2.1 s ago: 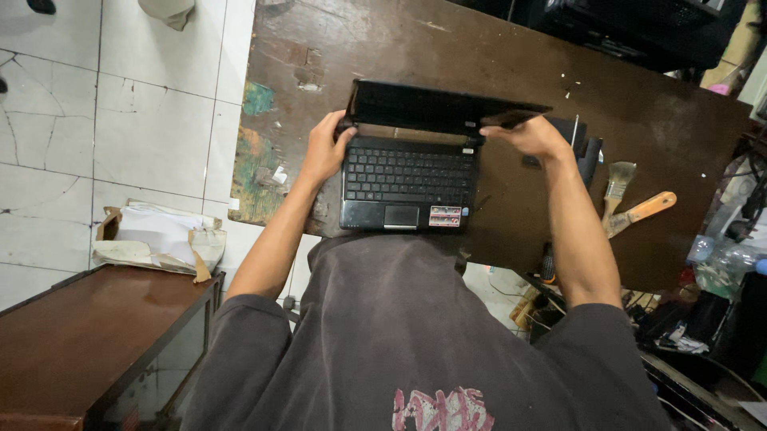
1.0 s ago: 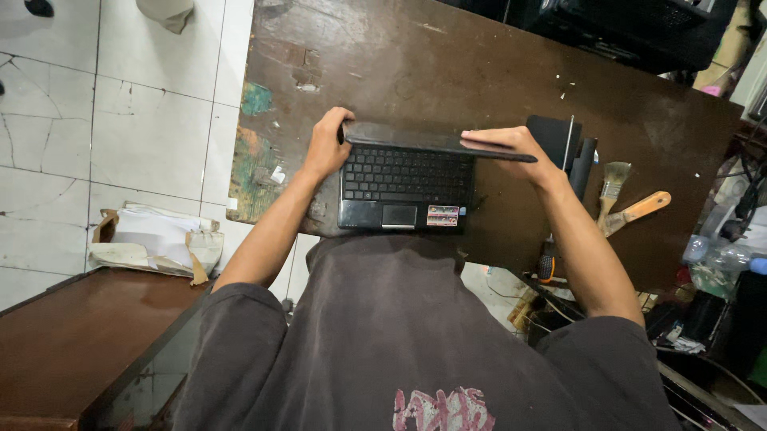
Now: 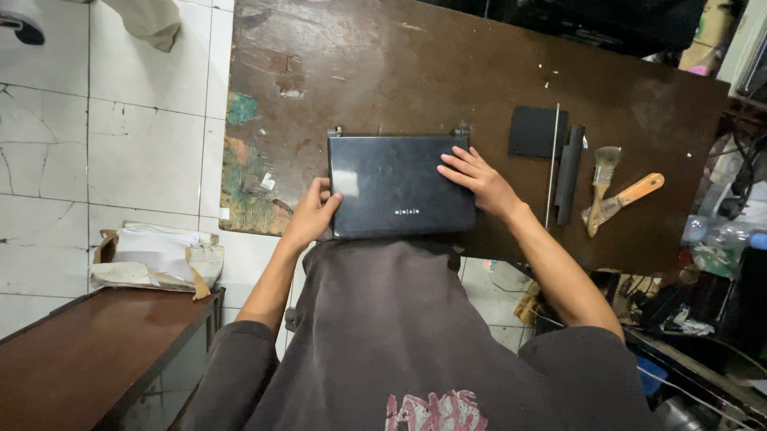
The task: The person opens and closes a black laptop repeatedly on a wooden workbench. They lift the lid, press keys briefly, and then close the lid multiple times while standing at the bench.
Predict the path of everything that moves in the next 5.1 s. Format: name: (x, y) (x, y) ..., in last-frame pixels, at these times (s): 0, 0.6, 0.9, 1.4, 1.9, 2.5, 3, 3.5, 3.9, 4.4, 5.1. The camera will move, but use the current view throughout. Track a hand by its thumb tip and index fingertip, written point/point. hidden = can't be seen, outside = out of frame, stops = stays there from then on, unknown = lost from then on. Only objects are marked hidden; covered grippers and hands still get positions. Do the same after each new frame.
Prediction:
small black laptop: (401, 184) (399, 186) (400, 187) (413, 180) (415, 198) (422, 204) (412, 210) (412, 166) (414, 156) (410, 153) (406, 138)
left hand: (339, 197)/(336, 188) (343, 201)/(331, 182) (344, 174)/(322, 164) (352, 196)/(330, 172) (351, 199)/(339, 166) (451, 247)/(468, 208) (476, 241)/(491, 224) (484, 181)/(504, 157) (485, 161)/(504, 139) (471, 162)/(480, 132) (479, 133)/(465, 104)
right hand: (459, 180)/(438, 171) (467, 185)/(439, 177) (457, 170)/(473, 153) (485, 183)/(493, 161) (478, 214)/(493, 189) (479, 222)/(491, 197) (479, 235)/(487, 214) (489, 186)/(495, 161) (487, 168)/(493, 153) (519, 168)/(523, 148) (503, 201)/(507, 189)

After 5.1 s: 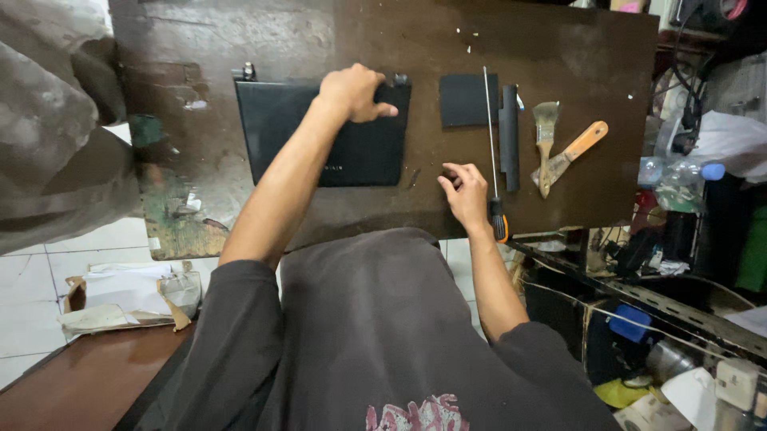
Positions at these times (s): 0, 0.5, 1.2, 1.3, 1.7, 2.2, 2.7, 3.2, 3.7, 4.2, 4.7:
small black laptop: (324, 132) (324, 161) (324, 215) (324, 215) (327, 221) (327, 201) (324, 176) (327, 175) (341, 182) (340, 182) (320, 201)
left hand: (396, 113)/(379, 85) (400, 181)/(397, 146) (379, 251)/(396, 215) (380, 254)/(399, 213) (377, 258)/(400, 220) (384, 222)/(391, 190) (389, 196)/(389, 166) (366, 188)/(361, 143) (331, 185)/(330, 180) (331, 187)/(334, 180) (272, 210)/(272, 190)
right hand: (441, 179)/(443, 166) (431, 170)/(433, 165) (424, 226)/(425, 224) (425, 234)/(426, 232) (422, 246)/(418, 246) (434, 193)/(430, 188) (434, 160)/(434, 151) (404, 190)/(403, 177) (406, 186)/(393, 165) (405, 188)/(396, 173) (394, 207)/(393, 194)

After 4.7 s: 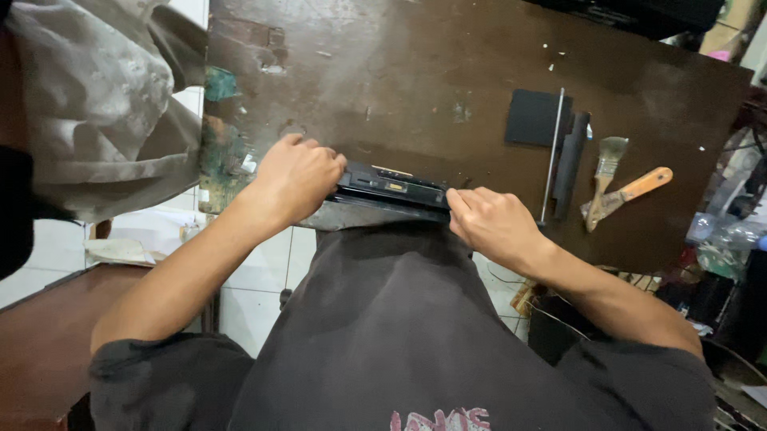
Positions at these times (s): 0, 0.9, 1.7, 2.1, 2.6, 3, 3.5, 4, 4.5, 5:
small black laptop: (379, 189) (372, 179) (365, 164) (361, 158) (357, 154) (356, 152) (379, 160) (383, 165) stops
left hand: (328, 188)/(333, 168) (331, 166)/(330, 163) (337, 164)/(332, 151) (335, 156)/(333, 148) (321, 149)/(328, 139) (321, 144)/(330, 146) (321, 143)/(329, 145) (317, 151)/(327, 150) (355, 154)/(355, 140) (344, 181)/(308, 148)
right hand: (452, 211)/(453, 198) (429, 194)/(425, 173) (391, 172)/(393, 155) (373, 164)/(373, 141) (372, 159)/(370, 142) (373, 157)/(371, 138) (451, 181)/(445, 157) (454, 188)/(454, 171) (457, 182)/(455, 165) (459, 179)/(457, 160)

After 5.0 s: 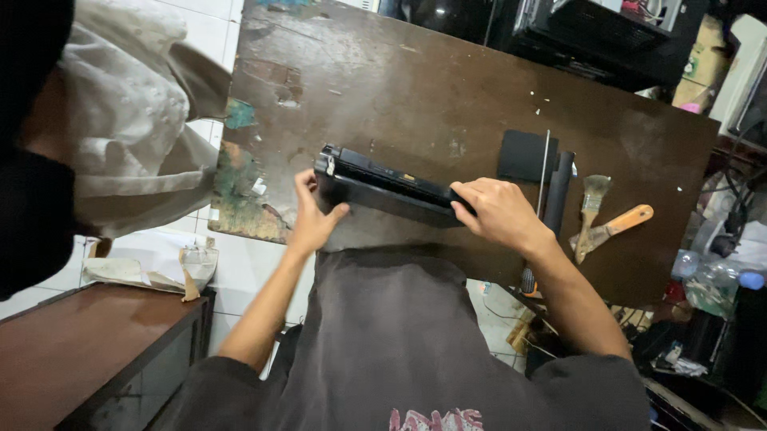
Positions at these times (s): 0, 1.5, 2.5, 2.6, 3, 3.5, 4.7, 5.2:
small black laptop: (391, 189) (381, 170) (384, 172) (385, 174) (396, 174) (407, 142) (398, 148) (395, 149)
left hand: (350, 204)/(318, 173) (338, 110)/(326, 123) (345, 88)/(335, 89) (348, 81)/(339, 81) (364, 85)/(353, 91) (351, 111)/(334, 109) (349, 139)/(332, 132) (347, 141)/(332, 132)
right hand: (456, 205)/(454, 189) (444, 160)/(431, 161) (447, 138)/(441, 131) (464, 147)/(453, 130) (454, 182)/(451, 166) (489, 124)/(502, 102) (398, 161)/(397, 158) (371, 150)/(371, 150)

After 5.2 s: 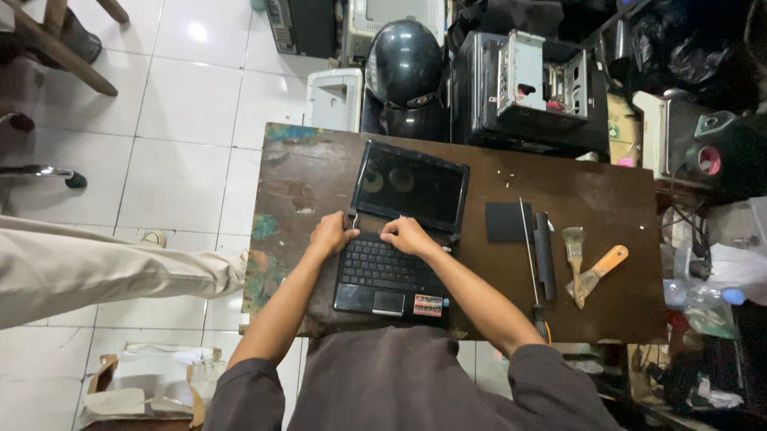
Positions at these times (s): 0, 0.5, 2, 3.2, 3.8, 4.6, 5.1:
left hand: (357, 233)/(343, 228) (358, 230)/(344, 225) (416, 238)/(416, 239) (404, 238)/(404, 238) (413, 241)/(414, 238) (425, 245)/(428, 241) (345, 231)/(341, 229)
right hand: (379, 238)/(378, 237) (378, 236)/(377, 235) (421, 244)/(418, 241) (437, 246)/(439, 242) (441, 245)/(438, 241) (441, 245)/(438, 243) (364, 235)/(364, 232)

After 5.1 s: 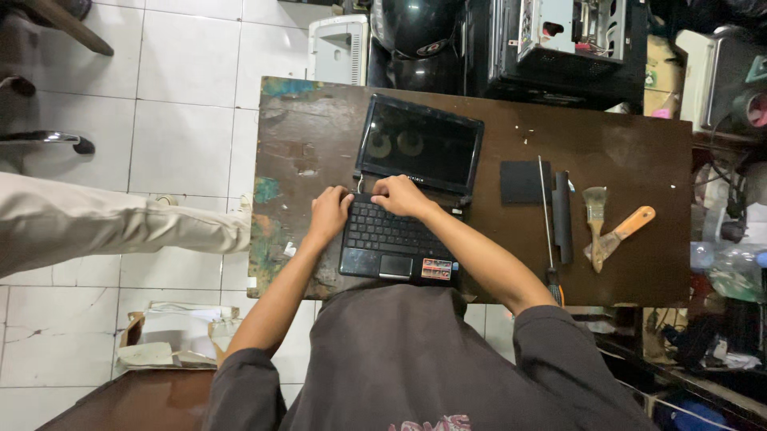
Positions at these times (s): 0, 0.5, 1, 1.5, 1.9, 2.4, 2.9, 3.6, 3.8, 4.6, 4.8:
small black laptop: (409, 195) (410, 199) (409, 200) (410, 198) (410, 199) (412, 200) (410, 201) (415, 196) (416, 205) (411, 218) (408, 220)
left hand: (352, 196)/(349, 193) (358, 200)/(356, 191) (356, 199)/(353, 193) (366, 200)/(356, 191) (364, 200)/(355, 191) (365, 202)/(352, 192) (362, 205)/(343, 188) (363, 143)/(363, 154) (350, 160)/(360, 158) (366, 187)/(364, 180) (359, 190)/(361, 179)
right hand: (372, 200)/(372, 196) (377, 205)/(375, 195) (370, 200)/(367, 199) (395, 207)/(392, 209) (393, 207)/(389, 208) (418, 207)/(414, 209) (464, 182)/(465, 171) (495, 157)/(485, 158) (516, 178)/(505, 170) (486, 199)/(496, 180) (477, 202)/(492, 182)

